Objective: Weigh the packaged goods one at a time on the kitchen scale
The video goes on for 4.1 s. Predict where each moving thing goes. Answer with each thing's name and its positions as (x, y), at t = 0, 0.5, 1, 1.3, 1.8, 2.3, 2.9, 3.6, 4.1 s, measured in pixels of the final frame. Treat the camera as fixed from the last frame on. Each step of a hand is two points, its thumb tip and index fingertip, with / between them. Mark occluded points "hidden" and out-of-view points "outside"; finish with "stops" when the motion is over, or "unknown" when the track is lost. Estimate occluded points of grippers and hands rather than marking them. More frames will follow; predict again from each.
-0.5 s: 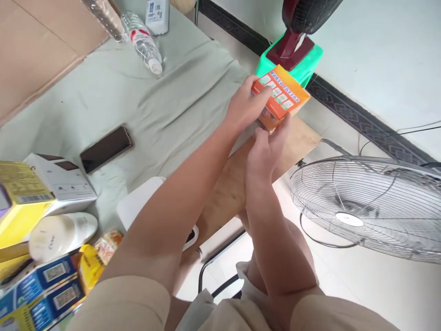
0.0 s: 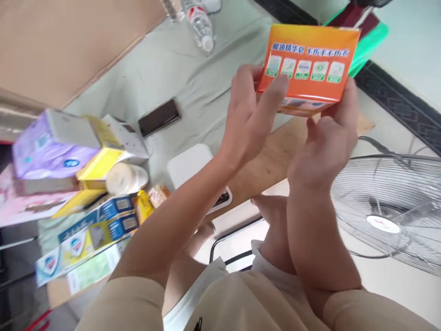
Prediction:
orange soap pack: (255, 125) (155, 194) (168, 187) (186, 176) (157, 190) (167, 183) (167, 186) (155, 149) (152, 151)

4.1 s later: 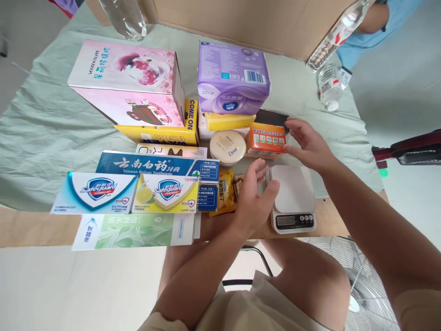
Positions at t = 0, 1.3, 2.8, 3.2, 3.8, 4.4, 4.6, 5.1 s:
purple tissue pack: (233, 77) hidden (304, 183) (324, 188) (414, 210) (390, 209) stops
left hand: (278, 175)/(264, 161) (255, 171)/(260, 170) (294, 198)/(272, 171) unknown

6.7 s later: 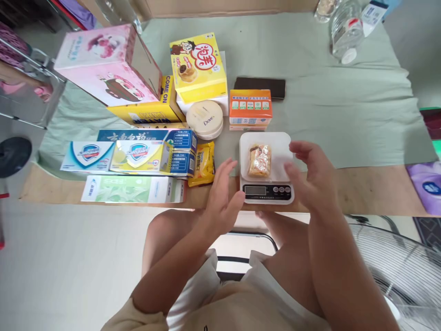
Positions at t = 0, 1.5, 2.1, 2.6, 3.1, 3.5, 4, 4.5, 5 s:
small clear-wrapped pastry: (260, 161) (312, 164) (307, 163) stops
yellow soap packet: (203, 164) (203, 164) (205, 164) (207, 165) (252, 158) (268, 155) (268, 155) (264, 153) (326, 154)
left hand: (242, 189)/(237, 161) (267, 201)/(270, 177) (206, 222)/(210, 202) (206, 221)/(210, 205) (234, 226)/(236, 214) (251, 201)/(253, 192) (255, 191)/(257, 169) (259, 197)/(263, 173) (257, 193)/(260, 170)
right hand: (282, 161)/(286, 144) (320, 160)/(313, 151) (208, 181)/(199, 167) (204, 178)/(206, 174) (253, 172)/(254, 165) (299, 163)/(294, 150) (278, 163)/(280, 149) (276, 159)/(267, 154) (338, 158)/(341, 156)

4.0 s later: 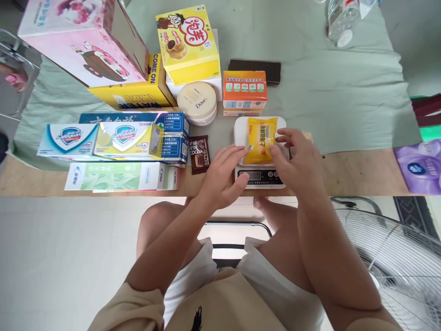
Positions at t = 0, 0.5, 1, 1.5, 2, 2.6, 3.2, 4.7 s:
yellow soap packet: (261, 140) (257, 137) (319, 138) (309, 140) stops
brown cocoa sachet: (200, 154) (200, 154) (200, 154) (200, 154) (200, 154) (202, 159) (263, 138) (326, 144)
left hand: (249, 174)/(251, 154) (252, 181)/(256, 158) (251, 175)/(253, 154) (246, 174)/(249, 154) (230, 181)/(230, 161) (225, 192)/(222, 171) (235, 196)/(235, 177) (249, 168)/(247, 154)
right hand: (271, 147)/(274, 134) (269, 142)/(261, 139) (329, 142)/(332, 140) (318, 148)/(325, 136) (258, 154)/(254, 142) (204, 157)/(199, 157) (258, 149)/(257, 141) (337, 145)/(337, 133)

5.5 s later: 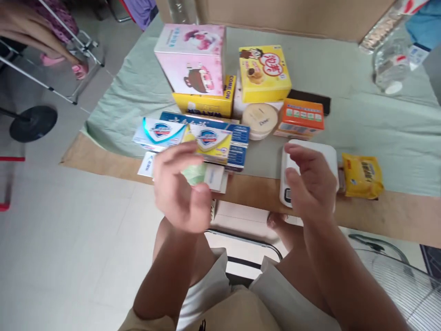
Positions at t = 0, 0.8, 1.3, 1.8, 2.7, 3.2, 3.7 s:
yellow Safeguard soap box: (209, 143) (228, 148) (314, 163) (323, 161) (402, 203) (356, 204) (340, 201)
left hand: (202, 185)/(207, 160) (216, 172)/(211, 140) (313, 197)/(307, 163) (301, 180)/(291, 154) (365, 257)/(375, 216) (368, 264)/(349, 222) (317, 210)/(317, 200)
right hand: (284, 169)/(284, 153) (230, 169)/(234, 140) (316, 177)/(317, 157) (347, 179)/(352, 156) (384, 221)/(411, 197) (361, 223)/(368, 206) (319, 205)/(327, 184)

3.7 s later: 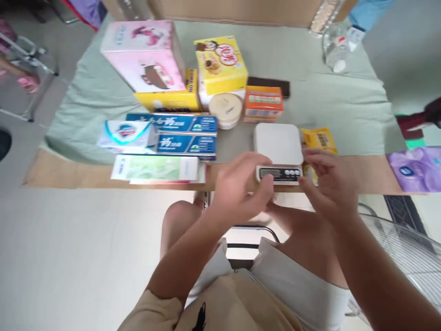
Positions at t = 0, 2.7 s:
blue and white Safeguard soap box: (126, 134) (403, 146)
left hand: (269, 177)/(272, 170) (387, 205)/(380, 152)
right hand: (284, 177)/(287, 157) (414, 161)/(425, 141)

